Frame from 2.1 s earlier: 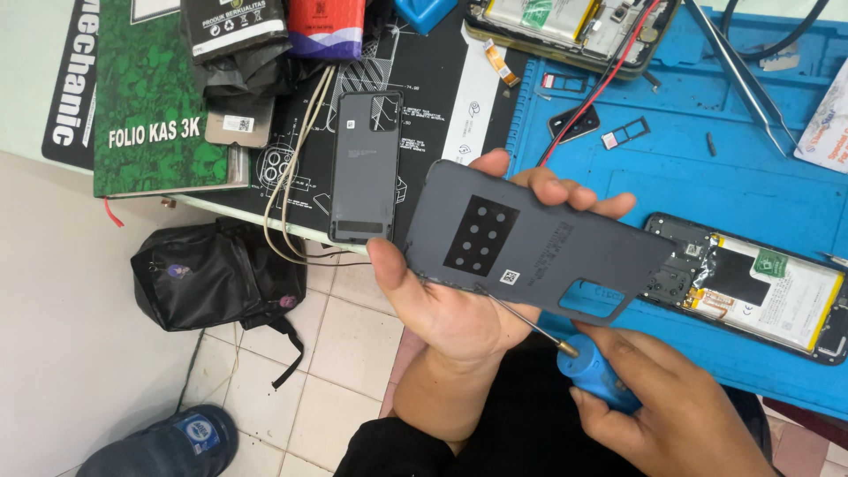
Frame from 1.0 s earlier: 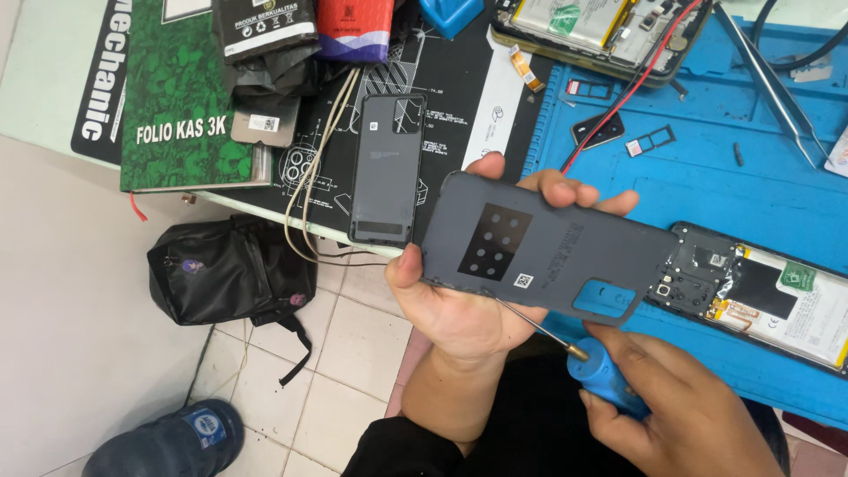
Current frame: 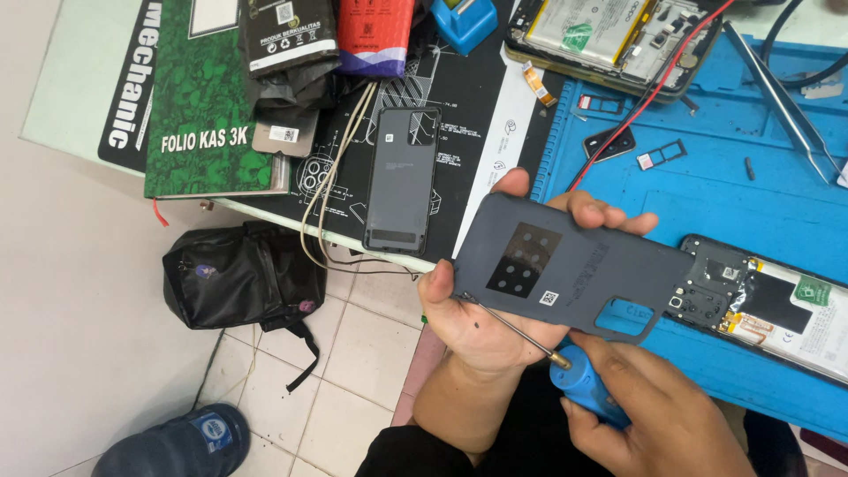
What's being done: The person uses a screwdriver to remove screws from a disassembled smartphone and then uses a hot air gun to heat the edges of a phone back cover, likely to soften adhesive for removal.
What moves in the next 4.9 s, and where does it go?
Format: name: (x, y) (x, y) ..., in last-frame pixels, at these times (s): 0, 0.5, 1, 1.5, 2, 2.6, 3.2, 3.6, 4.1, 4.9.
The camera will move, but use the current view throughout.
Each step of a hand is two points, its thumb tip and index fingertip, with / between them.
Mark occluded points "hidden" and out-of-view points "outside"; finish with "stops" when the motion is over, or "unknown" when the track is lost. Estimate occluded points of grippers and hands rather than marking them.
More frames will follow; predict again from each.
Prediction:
dark gray phone back cover with dotted black patch: (572, 270) (569, 263) (569, 263) (623, 229) (622, 178) (622, 186) (622, 185) (621, 184) (591, 274) (544, 199)
blue rotary tool with metal shaft: (580, 379) (572, 370) (609, 383) (708, 323) (621, 380) (613, 386) (606, 385) (610, 388) (762, 362) (651, 365)
left hand: (434, 265)/(522, 201) (419, 237)/(525, 194) (442, 260)/(491, 192) (510, 247)/(535, 194) (457, 229)/(497, 200) (451, 233)/(508, 207) (456, 238)/(503, 212) (459, 235)/(495, 209) (478, 263)/(509, 206) (539, 206)/(623, 188)
right hand: (566, 402)/(572, 334) (559, 398)/(569, 326) (597, 421)/(592, 343) (689, 354)/(691, 275) (610, 411)/(617, 338) (597, 411)/(606, 340) (589, 406)/(597, 341) (595, 412)/(603, 344) (762, 403)/(739, 304) (645, 397)/(638, 310)

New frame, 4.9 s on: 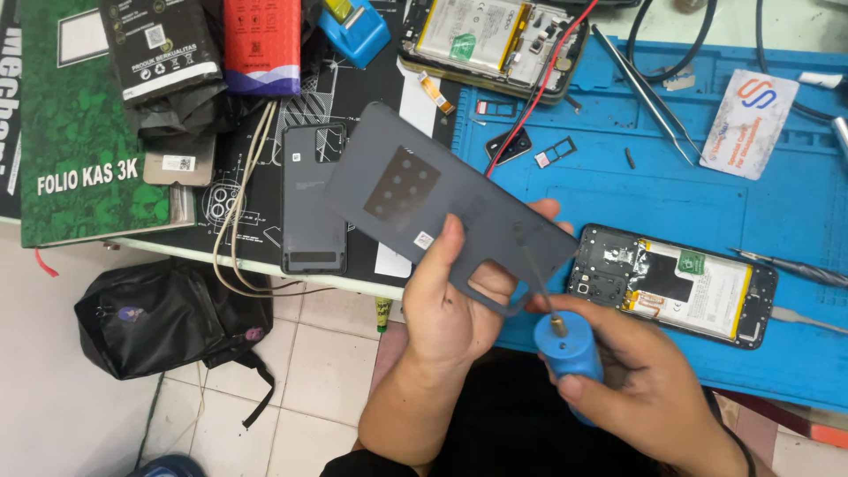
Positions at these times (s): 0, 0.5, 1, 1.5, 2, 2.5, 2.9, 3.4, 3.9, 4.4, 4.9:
dark gray phone back cover with dotted black patch: (447, 207) (385, 222) (403, 225) (392, 230) (406, 233) (393, 231) (401, 237) (402, 237) (415, 238) (394, 180) (408, 197)
blue rotary tool with metal shaft: (567, 350) (547, 378) (535, 382) (546, 381) (538, 382) (547, 377) (543, 376) (547, 376) (544, 375) (634, 366) (762, 456)
left hand: (442, 214)/(516, 189) (392, 235)/(467, 189) (415, 243)/(500, 207) (394, 249)/(485, 209) (413, 252)/(507, 220) (399, 253)/(494, 220) (406, 259)/(506, 234) (406, 260)/(503, 232) (420, 262)/(513, 235) (425, 201)/(392, 171) (475, 462)/(490, 435)
right hand: (564, 381)/(552, 299) (544, 406)/(538, 338) (530, 410)/(528, 336) (540, 409)/(544, 336) (532, 409)/(536, 337) (535, 404)/(544, 332) (532, 405)/(542, 332) (534, 404)/(546, 332) (533, 403)/(544, 329) (620, 391)/(624, 316) outside/(723, 391)

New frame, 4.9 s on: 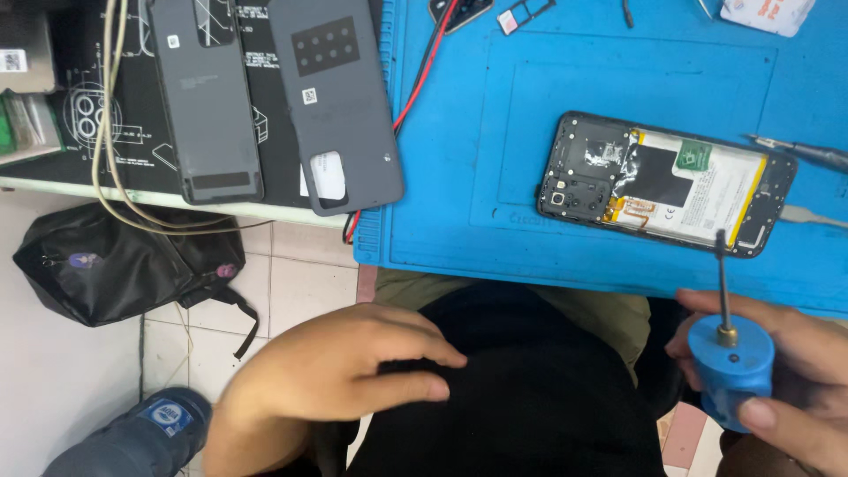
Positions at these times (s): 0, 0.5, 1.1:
blue rotary tool with metal shaft: (731, 362) (723, 365) (745, 344)
left hand: (428, 396)/(446, 366) (477, 258)/(474, 210) (598, 78)/(606, 59)
right hand: (742, 396)/(699, 298) (734, 407)/(698, 312) (758, 377)/(724, 285)

